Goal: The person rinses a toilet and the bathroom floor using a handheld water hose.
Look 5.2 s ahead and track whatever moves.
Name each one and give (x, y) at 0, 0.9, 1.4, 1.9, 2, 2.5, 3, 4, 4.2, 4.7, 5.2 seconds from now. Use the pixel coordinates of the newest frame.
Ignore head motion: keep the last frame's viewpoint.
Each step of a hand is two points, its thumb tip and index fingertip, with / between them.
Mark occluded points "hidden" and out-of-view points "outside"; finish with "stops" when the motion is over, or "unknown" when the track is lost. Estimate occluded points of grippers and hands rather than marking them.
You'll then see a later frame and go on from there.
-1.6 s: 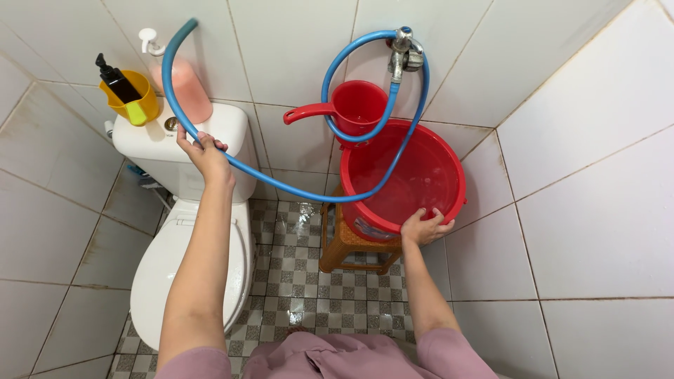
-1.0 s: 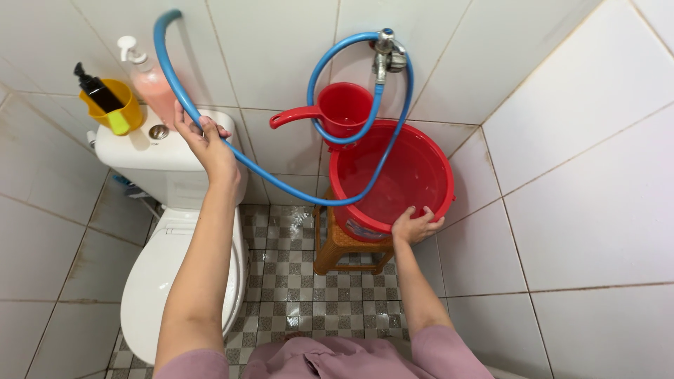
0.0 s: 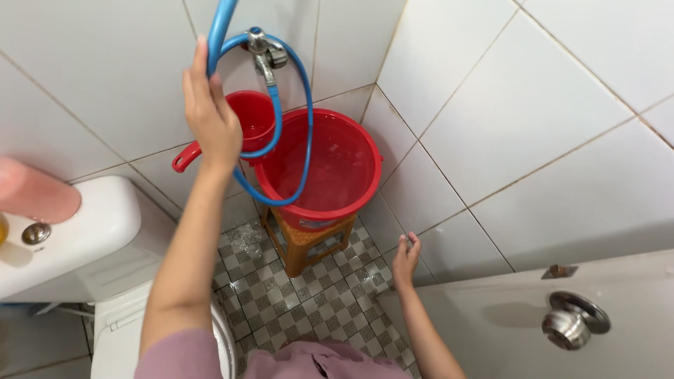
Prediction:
blue water hose: (293, 197) (236, 115) (255, 98) (267, 104) (267, 104) (267, 104) hidden hidden hidden hidden hidden
left hand: (211, 76)/(202, 44) (306, 97)/(311, 95) (308, 73)/(306, 36) (272, 48)/(280, 52) (265, 49)/(280, 48) (378, 261)/(397, 251) outside outside outside outside (474, 368)/(472, 364)
right hand: (404, 236)/(409, 232) (412, 276)/(406, 273) (398, 269)/(389, 268) (413, 291)/(404, 288) (414, 293)/(404, 290) (420, 336)/(413, 334) outside outside outside outside outside

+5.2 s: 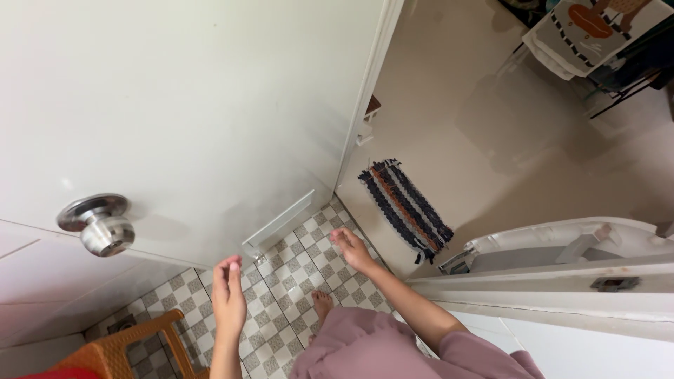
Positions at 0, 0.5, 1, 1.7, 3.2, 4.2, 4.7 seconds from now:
left hand: (234, 265)/(238, 256) (281, 252)/(282, 247) (367, 198)/(364, 189) (396, 139)/(392, 135) (423, 126)/(407, 128) unknown
right hand: (334, 232)/(329, 233) (375, 232)/(370, 232) (437, 221)/(434, 216) (472, 184)/(471, 184) (414, 91)/(407, 97) (386, 109)/(384, 121) (389, 87)/(384, 100)

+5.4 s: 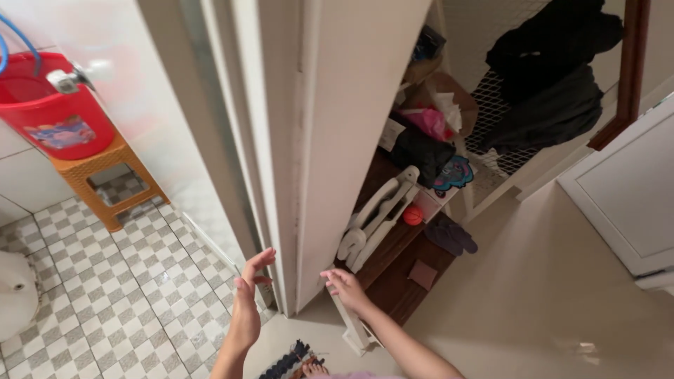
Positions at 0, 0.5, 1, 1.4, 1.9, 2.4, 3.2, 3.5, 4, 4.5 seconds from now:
left hand: (237, 282)/(274, 252) (255, 293)/(283, 268) (247, 376)/(273, 334) outside outside outside outside outside outside outside
right hand: (328, 275)/(320, 275) (329, 275)/(321, 276) (324, 313)/(315, 313) (332, 378)/outside outside outside outside outside outside outside

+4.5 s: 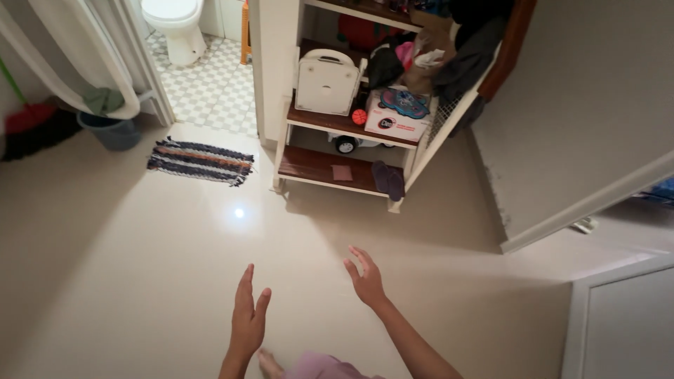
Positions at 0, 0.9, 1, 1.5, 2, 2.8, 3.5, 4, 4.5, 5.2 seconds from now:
left hand: (265, 291)/(250, 268) (437, 282)/(426, 304) (456, 282)/(448, 306) (493, 332)/(498, 337) outside outside outside outside outside (304, 299)/(302, 288)
right hand: (346, 260)/(348, 248) (542, 304)/(543, 326) (561, 316)/(561, 338) (564, 341)/(543, 328) outside outside outside outside (523, 362)/(518, 349) (429, 235)/(417, 230)

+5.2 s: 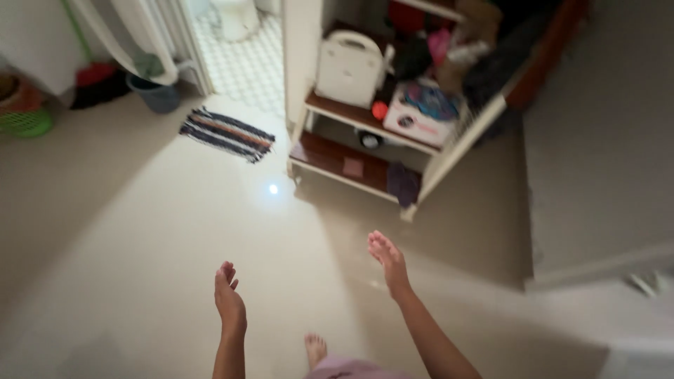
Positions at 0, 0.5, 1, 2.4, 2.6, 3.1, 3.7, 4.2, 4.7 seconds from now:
left hand: (218, 272)/(229, 262) (162, 223)/(175, 219) (148, 135)/(159, 137) outside outside outside outside outside outside
right hand: (379, 239)/(374, 232) (297, 160)/(299, 156) (261, 98)/(268, 99) outside outside outside outside outside outside

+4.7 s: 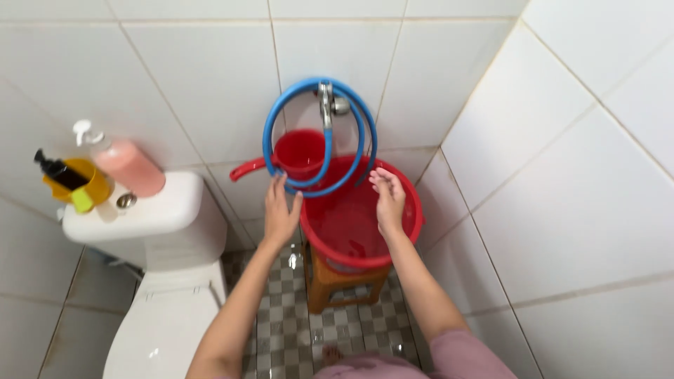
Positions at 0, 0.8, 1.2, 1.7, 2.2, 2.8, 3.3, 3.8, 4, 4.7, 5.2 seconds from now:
blue water hose: (321, 139) (320, 147) (343, 212) (372, 237) (380, 208) (366, 216) (365, 220) (366, 220) (371, 223) (348, 197) (320, 210)
left hand: (297, 193)/(283, 174) (280, 101)/(286, 106) (319, 182)/(327, 174) (330, 98)/(335, 84) (350, 100)/(339, 91) (354, 92)/(338, 89) (348, 90)/(334, 82) (344, 93)/(333, 81) (344, 93)/(333, 79) (281, 220)/(281, 203) (206, 299)/(222, 284)
right hand: (376, 179)/(376, 169) (371, 102)/(359, 117) (399, 124)/(394, 123) (478, 140)/(461, 140) (477, 85)/(454, 87) (520, 77)/(491, 80) (518, 80)/(488, 82) (507, 80)/(479, 85) (474, 79)/(460, 85) (346, 58)/(347, 68) (232, 78)/(243, 86)

